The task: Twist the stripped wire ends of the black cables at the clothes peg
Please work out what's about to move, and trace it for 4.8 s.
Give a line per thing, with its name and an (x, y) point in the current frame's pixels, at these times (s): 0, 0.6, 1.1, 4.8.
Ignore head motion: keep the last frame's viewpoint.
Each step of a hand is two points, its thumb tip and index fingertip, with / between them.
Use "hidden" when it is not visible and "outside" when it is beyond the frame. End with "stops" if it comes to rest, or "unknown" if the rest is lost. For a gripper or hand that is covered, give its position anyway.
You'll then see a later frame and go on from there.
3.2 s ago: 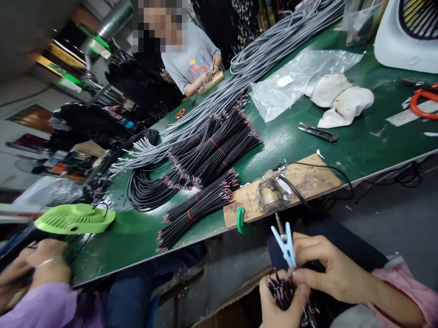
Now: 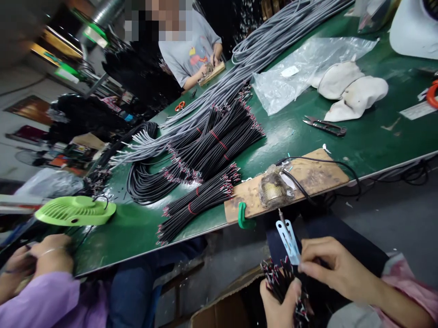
bundle of black cables with stripped ends: (280, 279) (274, 285) (274, 284) (276, 289)
left hand: (294, 278)/(286, 280) (290, 278)/(292, 291) (291, 278)/(292, 284) unknown

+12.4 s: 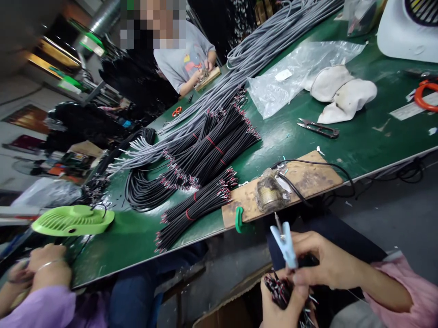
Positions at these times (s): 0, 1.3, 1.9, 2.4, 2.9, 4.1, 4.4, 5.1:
bundle of black cables with stripped ends: (281, 291) (276, 281) (262, 302) (276, 297) (288, 293) (276, 292) (280, 290) (265, 288)
left hand: (300, 282)/(291, 280) (289, 272)/(290, 284) (292, 293)/(285, 289) unknown
right hand: (289, 282)/(290, 280) (294, 261)/(297, 276) (283, 231)/(278, 248) (295, 221)/(286, 247) (292, 272)/(301, 284) (296, 269)/(299, 276) (296, 271)/(302, 282) (280, 231)/(276, 253)

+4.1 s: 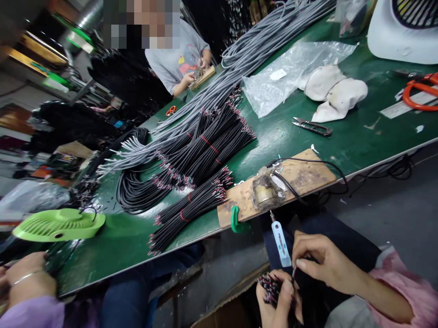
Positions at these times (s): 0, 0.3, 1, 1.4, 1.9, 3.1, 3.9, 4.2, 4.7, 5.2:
bundle of black cables with stripped ends: (272, 290) (275, 288) (260, 286) (264, 283) (279, 284) (268, 288) (278, 292) (272, 292) (274, 292) (270, 292)
left hand: (288, 281)/(289, 287) (291, 284)/(289, 283) (284, 279)/(282, 276) (286, 273)/(288, 276) (298, 276)/(291, 275) (291, 279)/(288, 281) (291, 279)/(289, 281) (286, 279)/(291, 292) (290, 277)/(291, 287) (283, 278)/(289, 291)
right hand: (292, 266)/(294, 273) (291, 268)/(297, 279) (275, 229)/(271, 251) (287, 218)/(279, 248) (283, 265)/(291, 278) (290, 219)/(281, 236) (291, 261)/(301, 275) (294, 257)/(295, 268) (295, 264)/(293, 272) (296, 268)/(291, 273)

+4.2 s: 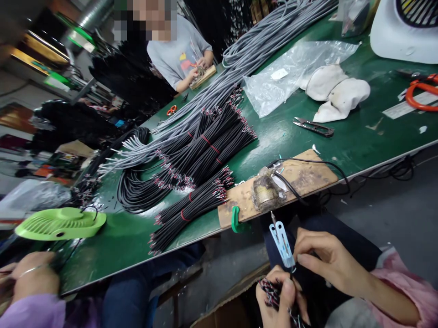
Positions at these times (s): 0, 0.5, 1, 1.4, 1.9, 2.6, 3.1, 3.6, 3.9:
bundle of black cables with stripped ends: (272, 292) (275, 293) (270, 293) (271, 290) (279, 292) (272, 290) (275, 282) (266, 301) (266, 288)
left hand: (287, 280)/(292, 293) (290, 278)/(292, 288) (284, 279)/(290, 292) (286, 277)/(293, 292) (297, 280)/(295, 280) (284, 278)/(292, 289) (288, 271)/(294, 280) (294, 287)/(293, 285) (289, 273)/(287, 273)
right hand: (295, 258)/(296, 270) (296, 265)/(294, 273) (297, 270)/(292, 274) (295, 266)/(291, 277) (296, 268)/(295, 275) (294, 270)/(287, 273) (295, 261)/(295, 273) (286, 232)/(283, 246) (279, 229)/(284, 243)

